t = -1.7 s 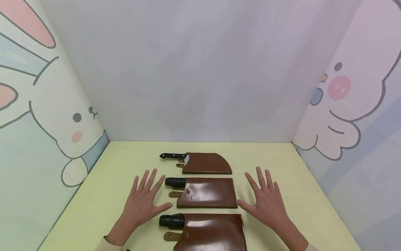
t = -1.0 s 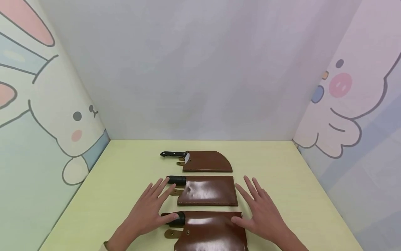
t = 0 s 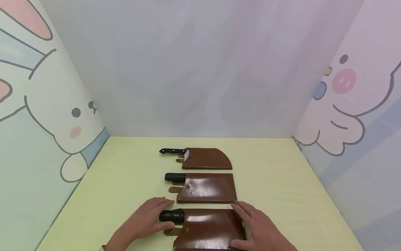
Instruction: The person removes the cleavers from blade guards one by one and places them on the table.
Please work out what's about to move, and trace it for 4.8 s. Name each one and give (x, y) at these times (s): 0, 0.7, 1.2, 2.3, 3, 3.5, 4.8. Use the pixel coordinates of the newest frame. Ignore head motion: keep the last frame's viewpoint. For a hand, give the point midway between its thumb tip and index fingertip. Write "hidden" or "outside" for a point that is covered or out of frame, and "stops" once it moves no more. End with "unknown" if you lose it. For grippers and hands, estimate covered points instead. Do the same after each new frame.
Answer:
left hand: (173, 217) (175, 221) (177, 224) (178, 226) (178, 221) (178, 221) (174, 220)
right hand: (233, 226) (232, 235) (231, 234) (226, 235) (227, 234) (227, 234) (230, 234)

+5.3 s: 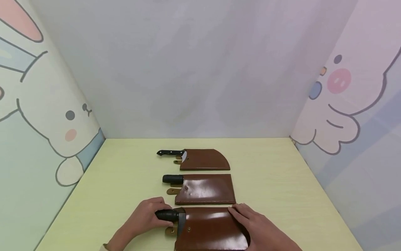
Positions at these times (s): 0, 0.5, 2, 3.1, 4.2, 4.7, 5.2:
large black cleaver with ribbed handle: (175, 217) (178, 220) (173, 229) (171, 228) (169, 228) (168, 227) (166, 226)
large brown leather blade guard: (212, 229) (213, 229) (220, 229) (225, 229) (229, 229) (231, 229) (233, 228)
left hand: (172, 222) (170, 224) (157, 224) (151, 223) (146, 222) (144, 222) (141, 221)
right hand: (232, 236) (234, 234) (241, 233) (246, 232) (249, 233) (251, 234) (254, 234)

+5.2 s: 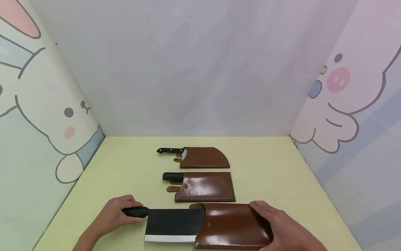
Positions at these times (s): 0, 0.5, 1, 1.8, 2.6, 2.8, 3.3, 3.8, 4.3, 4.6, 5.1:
large black cleaver with ribbed handle: (166, 223) (160, 222) (155, 223) (153, 225) stops
large brown leather blade guard: (233, 225) (236, 224) (244, 224) (250, 228) stops
left hand: (141, 219) (134, 219) (127, 221) (126, 222) (127, 223) (128, 222) (128, 223) (128, 223) (137, 202) (150, 195) (166, 179)
right hand: (253, 231) (257, 230) (267, 230) (271, 231) (270, 232) (269, 233) (269, 231) (270, 226) (263, 206) (257, 196) (241, 186)

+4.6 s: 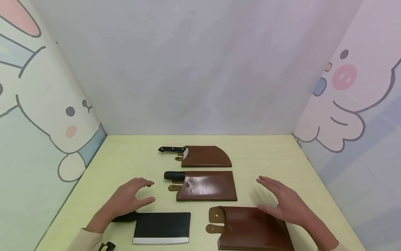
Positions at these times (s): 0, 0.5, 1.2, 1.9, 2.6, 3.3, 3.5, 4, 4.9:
left hand: (151, 194) (167, 178) (176, 176) stops
right hand: (259, 196) (243, 185) (226, 187) (223, 190) (221, 190) (221, 190) (221, 190) (222, 187) (224, 186)

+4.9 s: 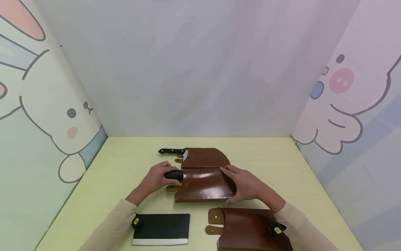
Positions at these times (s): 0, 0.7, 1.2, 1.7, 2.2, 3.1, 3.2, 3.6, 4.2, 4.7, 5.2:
medium black cleaver: (174, 175) (173, 175) (175, 176) (177, 179) (180, 182) (179, 184) (179, 184) (179, 183) (178, 183) (177, 183) (175, 182)
medium brown leather blade guard: (206, 185) (207, 187) (209, 187) (210, 188) (212, 189) (216, 188) (215, 188) (218, 187) (221, 187) (224, 186) (225, 185)
left hand: (178, 180) (176, 181) (174, 181) (174, 182) (173, 183) (169, 181) (168, 181) (165, 180) (163, 179) (159, 179) (157, 179)
right hand: (224, 187) (224, 190) (226, 190) (227, 192) (230, 192) (233, 190) (233, 190) (235, 189) (238, 189) (241, 190) (242, 189)

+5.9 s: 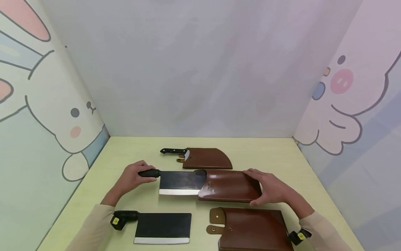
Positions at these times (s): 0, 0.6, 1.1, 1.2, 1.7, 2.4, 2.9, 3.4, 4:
medium black cleaver: (174, 181) (169, 181) (165, 184) stops
medium brown leather blade guard: (230, 185) (238, 185) (243, 186) stops
left hand: (154, 178) (144, 178) (141, 181) (141, 181) (141, 181) (141, 182) (141, 183) (141, 184) (143, 172)
right hand: (247, 190) (256, 189) (260, 190) (261, 190) (259, 191) (258, 191) (259, 191) (259, 191) (255, 182)

